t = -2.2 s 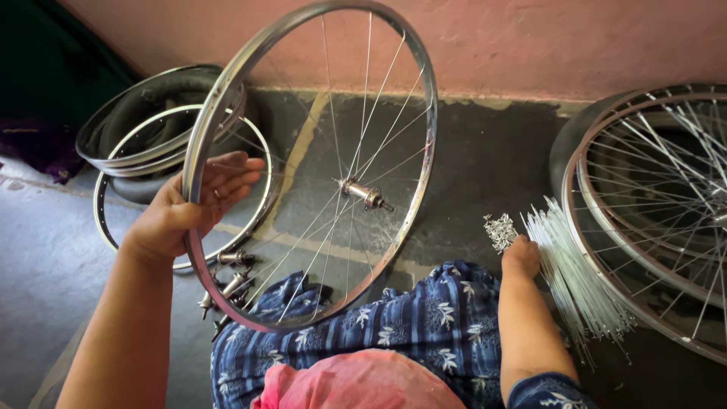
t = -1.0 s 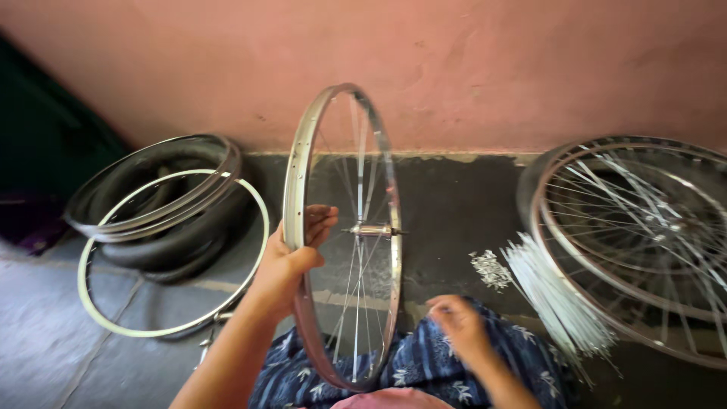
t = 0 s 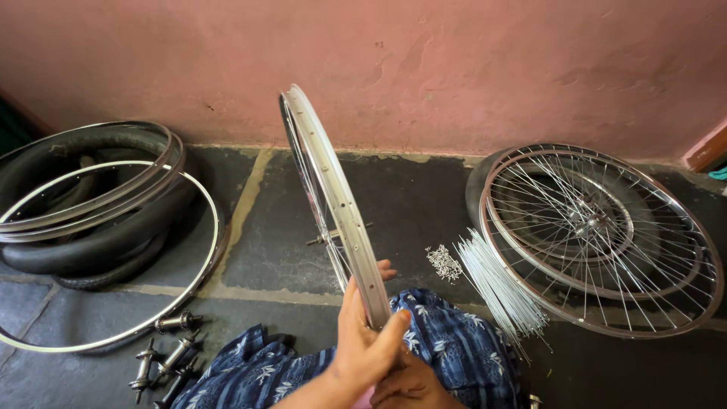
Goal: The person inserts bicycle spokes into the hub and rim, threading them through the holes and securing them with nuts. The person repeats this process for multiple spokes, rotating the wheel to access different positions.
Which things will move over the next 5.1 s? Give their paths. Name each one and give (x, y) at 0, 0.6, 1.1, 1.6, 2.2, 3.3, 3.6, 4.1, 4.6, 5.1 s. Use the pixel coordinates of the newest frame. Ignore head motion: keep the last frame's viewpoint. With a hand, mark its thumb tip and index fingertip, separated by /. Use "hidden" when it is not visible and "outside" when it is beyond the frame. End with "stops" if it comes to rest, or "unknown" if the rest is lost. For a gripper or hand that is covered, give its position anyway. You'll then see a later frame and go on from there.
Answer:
partly laced bicycle wheel: (338, 233) (342, 230) (341, 232) (338, 234) (334, 234) (336, 232) (335, 234) (334, 232) (333, 233) (326, 224)
small spoke nut: hidden hidden hidden (391, 291) (372, 283) (379, 287) (373, 293) (369, 290) hidden hidden
left hand: (393, 318)/(386, 270) (378, 291)/(384, 289) (374, 284)/(383, 284) (378, 279)/(386, 280) (374, 282)/(381, 281) (367, 284)/(378, 275) (368, 282)/(380, 286) (364, 284)/(373, 286) (362, 288)/(372, 286) (324, 274)/(343, 250)
right hand: (376, 408)/(376, 401) (385, 399)/(385, 400) (413, 395)/(414, 391) (398, 297)/(398, 286) (380, 299)/(377, 285) (393, 311)/(398, 291) (395, 331)/(413, 317) (394, 341)/(407, 325) (394, 343)/(406, 328) (357, 348)/(349, 310)

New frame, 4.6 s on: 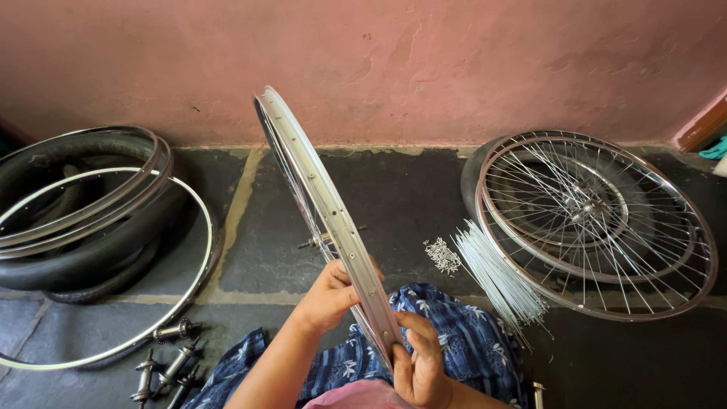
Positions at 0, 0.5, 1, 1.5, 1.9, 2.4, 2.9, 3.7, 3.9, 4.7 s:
partly laced bicycle wheel: (332, 236) (324, 228) (292, 228) (275, 232) (272, 233) (282, 225) (278, 226) (279, 227) (280, 228) (290, 233)
metal spoke: hidden hidden hidden hidden hidden hidden (422, 263) (383, 263) (385, 261) (367, 260)
left hand: (365, 292)/(375, 289) (326, 282)/(343, 255) (251, 313)/(219, 269) (226, 362)/(191, 315) (211, 369)/(181, 330) (200, 352)/(174, 294) (166, 332)/(145, 283) (171, 336)/(148, 292) (169, 339)/(148, 291) (186, 349)/(164, 302)
right hand: (400, 345)/(412, 330) (362, 352)/(352, 314) outside/(272, 383) (464, 278)/(470, 268) (493, 289)/(497, 291) (511, 297)/(511, 294) (419, 285)/(417, 275) (411, 273)/(400, 266) (412, 271)/(401, 265) (388, 266)/(379, 262)

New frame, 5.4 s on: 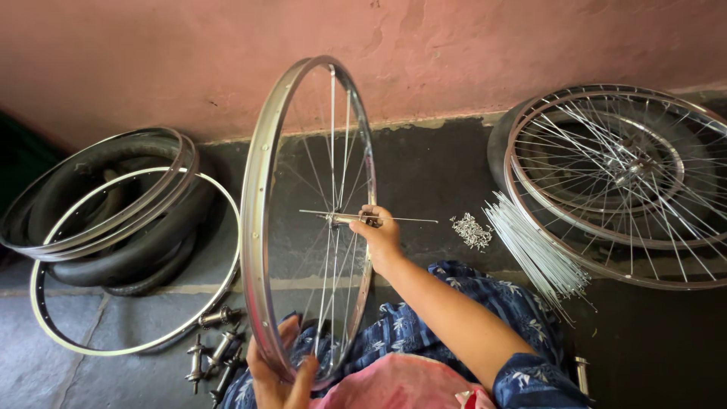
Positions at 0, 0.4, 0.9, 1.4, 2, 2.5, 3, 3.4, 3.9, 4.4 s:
partly laced bicycle wheel: (329, 219) (318, 226) (317, 226) (319, 227) (323, 225) (317, 229) (327, 225) stops
metal spoke: (369, 216) (366, 219) (282, 226) (277, 203) (305, 180) (295, 187) (282, 240) (296, 241) (316, 241) (307, 279)
left hand: (299, 347)/(264, 325) (293, 234)/(304, 223) (248, 205)/(254, 205) (227, 181)/(224, 181) (291, 133)/(287, 125) (276, 141)/(285, 128) (283, 243)/(291, 238) (286, 311)/(262, 252) (298, 332)/(283, 276) (303, 337)/(289, 277)
right hand: (350, 224)/(361, 204) (348, 226)/(358, 204) (348, 228)/(363, 202) (346, 230)/(351, 210) (347, 233)/(351, 212) (344, 235)/(348, 213) (351, 233)/(356, 214) (355, 229)/(348, 221) (318, 238)/(312, 234) (313, 278)/(304, 267)

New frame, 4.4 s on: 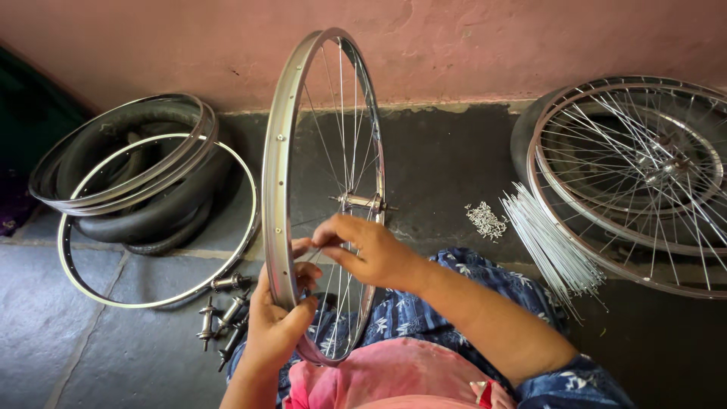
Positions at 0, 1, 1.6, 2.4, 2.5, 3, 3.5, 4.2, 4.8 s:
partly laced bicycle wheel: (341, 200) (342, 186) (333, 176) (352, 181) (356, 180) (371, 191) (377, 193) (394, 188) (393, 185)
small spoke nut: hidden hidden hidden hidden hidden hidden hidden (461, 254) (442, 232)
left hand: (310, 305)/(301, 246) (291, 290)/(282, 272) (266, 257)/(268, 231) (336, 250)/(338, 226) (359, 238)/(363, 209) (377, 257)/(403, 242) (410, 264)/(414, 262) (435, 248)/(438, 249) (437, 244)/(442, 241)
right hand: (323, 249)/(316, 237) (488, 236)/(491, 227) (499, 222)/(501, 231) (442, 261)/(439, 260) (418, 300)/(418, 293) (413, 339)/(415, 329) (426, 345)/(428, 335) (469, 263)/(469, 249) (449, 249)/(446, 233)

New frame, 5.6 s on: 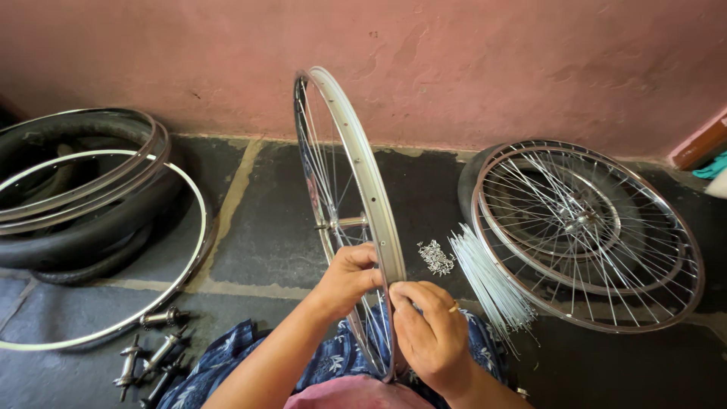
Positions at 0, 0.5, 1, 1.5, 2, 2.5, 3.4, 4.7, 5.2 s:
partly laced bicycle wheel: (350, 223) (347, 224) (340, 225) (338, 226) (339, 224) (334, 226) (338, 224) stops
small spoke nut: (392, 287) (388, 295) (384, 301) (381, 307) (381, 301) hidden hidden hidden hidden
left hand: (390, 277)/(391, 273) (392, 295)/(400, 293) (378, 296)/(388, 289) (378, 295)/(385, 306) (377, 297)/(382, 288) (372, 298)/(386, 295) (373, 295)/(391, 267) (372, 299)/(388, 303) (374, 298)/(384, 309)
right hand: (398, 301)/(395, 289) (402, 315)/(398, 301) (394, 313)/(389, 299) (391, 328)/(403, 308) (382, 310)/(386, 300) (380, 324)/(378, 307) (397, 343)/(412, 314) (399, 342)/(408, 318) (397, 344)/(407, 320)

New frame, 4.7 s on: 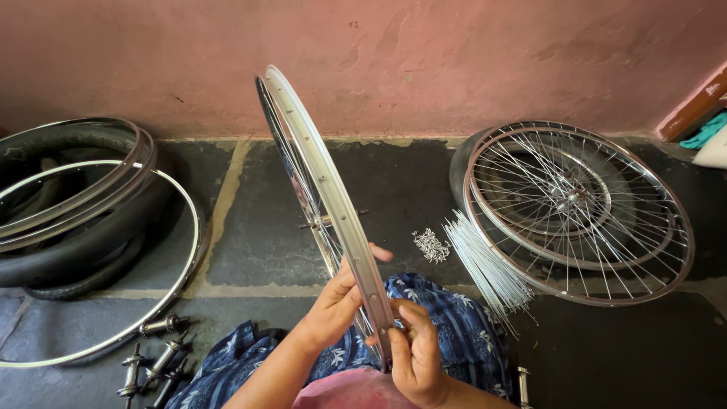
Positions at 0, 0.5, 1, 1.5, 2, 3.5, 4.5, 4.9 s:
partly laced bicycle wheel: (332, 219) (330, 219) (329, 218) (301, 214) (279, 228) (292, 240) (286, 223) (282, 222)
metal spoke: hidden hidden hidden hidden hidden (485, 290) (387, 226) (382, 227)
left hand: (365, 290)/(382, 294) (368, 290)/(378, 300) (358, 281)/(376, 274) (279, 287)/(239, 244) (230, 355)/(195, 322) (246, 382)/(221, 321) (200, 341)/(177, 286) (199, 340)/(179, 287)
right hand: (396, 331)/(402, 307) (394, 334)/(402, 309) (385, 335)/(387, 310) (279, 379)/(260, 334) (463, 270)/(468, 259) (478, 290)/(477, 277) (449, 228)/(435, 229) (442, 227)/(429, 229)

